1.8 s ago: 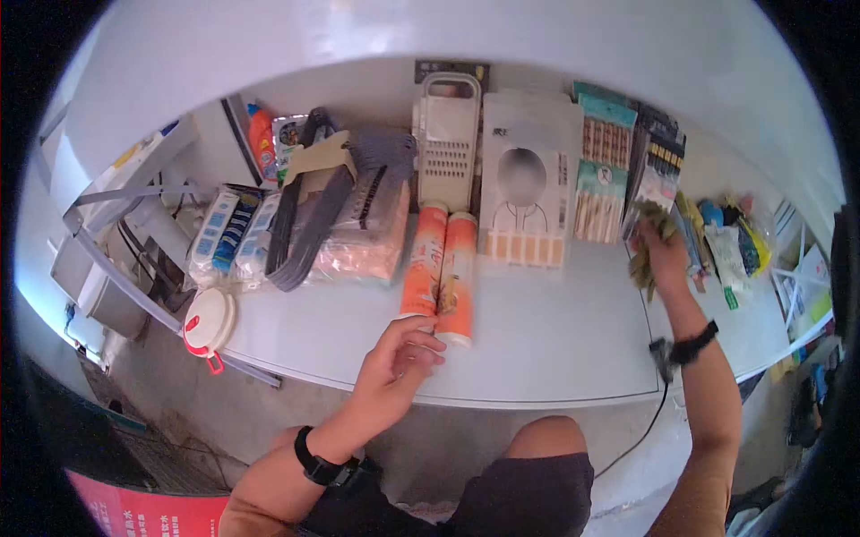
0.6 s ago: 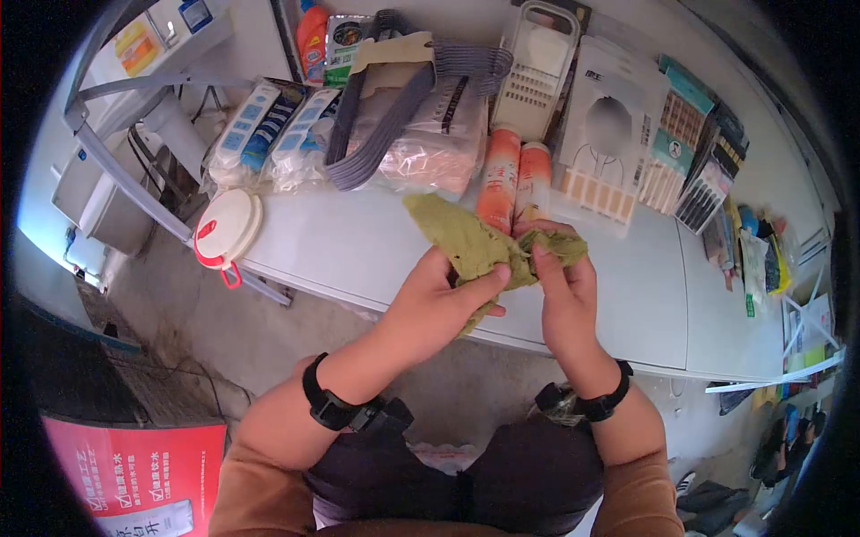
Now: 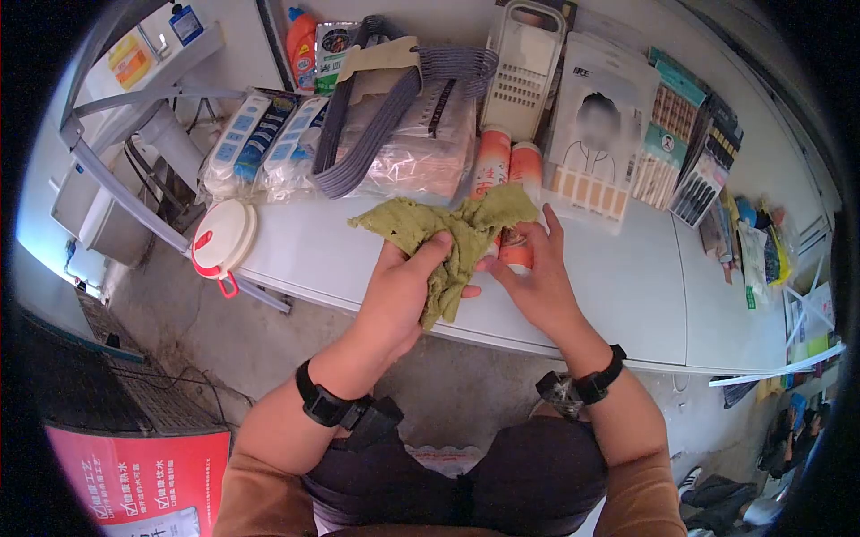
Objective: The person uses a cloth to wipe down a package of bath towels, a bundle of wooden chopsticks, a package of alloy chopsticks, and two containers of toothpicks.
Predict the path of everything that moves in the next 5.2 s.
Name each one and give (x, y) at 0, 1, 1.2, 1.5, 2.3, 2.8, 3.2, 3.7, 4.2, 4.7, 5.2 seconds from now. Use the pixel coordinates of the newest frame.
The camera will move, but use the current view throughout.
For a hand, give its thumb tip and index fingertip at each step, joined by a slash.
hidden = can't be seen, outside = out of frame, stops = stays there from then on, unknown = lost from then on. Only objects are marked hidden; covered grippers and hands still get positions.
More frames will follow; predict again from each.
green cleaning cloth: (454, 239) (440, 188) (408, 179) (375, 169) (423, 187) (447, 200) (450, 198) (392, 233) (409, 227) (455, 238) (453, 231)
orange and white noodle roll: (523, 204) (408, 247) (394, 236) (400, 248) (394, 249) (403, 254) (403, 253) (451, 230) (515, 195) stops
left hand: (445, 233)/(446, 221) (376, 201)/(435, 178) (365, 201)/(408, 189) (315, 195)/(388, 165) (382, 214)/(418, 200) (393, 240)/(443, 212) (409, 249)/(440, 216) (427, 230)/(447, 205) (404, 214)/(420, 199) (461, 251)/(466, 216) (469, 246)/(470, 221)
right hand: (493, 266)/(516, 222) (467, 360)/(464, 293) (454, 349)/(449, 274) (482, 351)/(472, 254) (448, 362)/(445, 287) (493, 373)/(449, 294) (471, 365)/(479, 264) (478, 329)/(484, 263) (527, 219)/(527, 205) (523, 207)/(523, 202) (505, 250)/(505, 197)

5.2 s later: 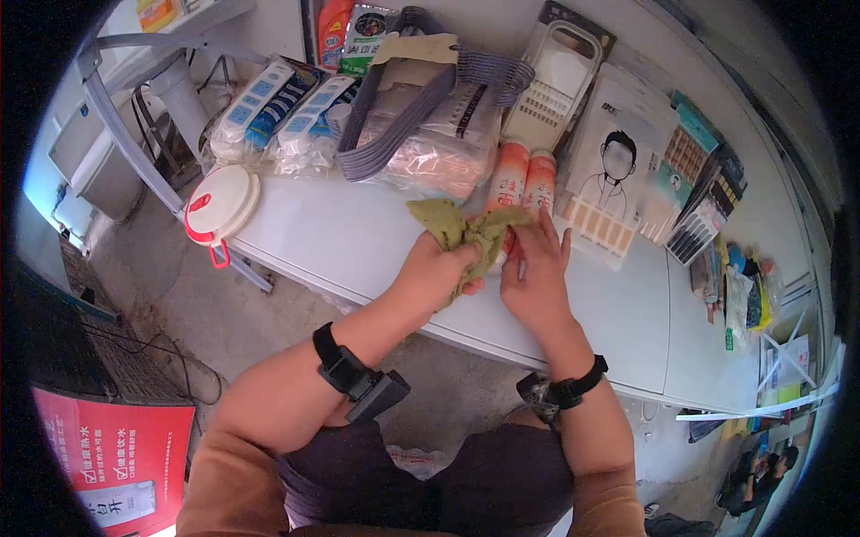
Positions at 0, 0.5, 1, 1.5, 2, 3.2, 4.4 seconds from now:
green cleaning cloth: (468, 235) (461, 225) (483, 248) (384, 234) (365, 144) (326, 139) (276, 198)
orange and white noodle roll: (505, 192) (541, 211) (595, 229) (453, 228) (369, 241) (394, 249) (446, 247)
left hand: (482, 252)/(484, 228) (473, 231)/(475, 212) (480, 208)/(510, 204) (363, 177)/(452, 152) (326, 163)/(401, 140) (294, 151)/(363, 140) (280, 158)/(353, 135)
right hand: (513, 261)/(522, 210) (498, 269)/(525, 211) (521, 295)/(573, 237) (459, 359)/(466, 324) (488, 333)/(520, 263) (520, 319)/(518, 254) (518, 321)/(484, 269)

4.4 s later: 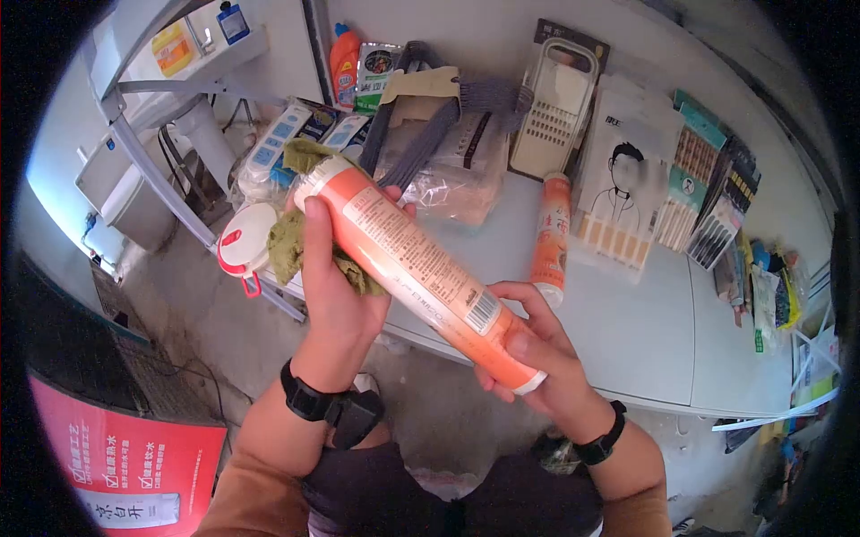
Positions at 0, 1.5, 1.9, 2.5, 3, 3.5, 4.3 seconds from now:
green cleaning cloth: (296, 235) (438, 359) (447, 366) (439, 373) (445, 373) (453, 371) (482, 365)
orange and white noodle roll: (419, 271) (534, 347) (530, 348) (515, 349) (517, 348) (515, 343) (512, 328)
left hand: (296, 201)/(359, 176) (530, 381)/(548, 296) (534, 364)/(551, 289) (508, 338)/(534, 282) (504, 335)/(533, 284) (500, 329)/(541, 293) (494, 334)/(544, 286)
right hand: (516, 337)/(489, 290) (599, 413)/(642, 379) (601, 411)/(606, 393) (596, 388)/(611, 361) (599, 393)/(618, 348) (582, 415)/(604, 346) (557, 365)/(608, 274)

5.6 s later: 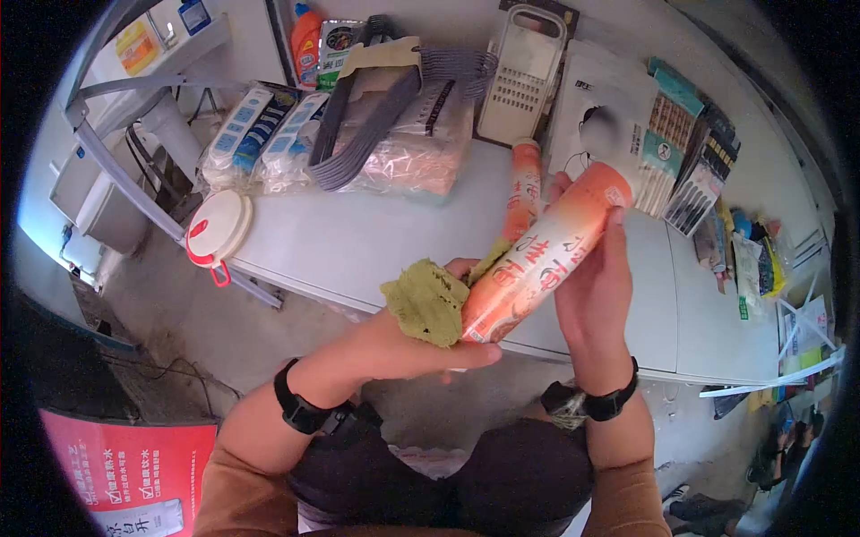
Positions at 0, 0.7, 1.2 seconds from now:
green cleaning cloth: (433, 298) (426, 247) (435, 218)
orange and white noodle roll: (544, 258) (482, 210) (495, 204)
left hand: (506, 356)/(497, 273) (476, 234)/(480, 251) (477, 220)/(465, 223)
right hand: (622, 211)/(583, 180) (493, 285)/(505, 216) (488, 274)/(503, 216)

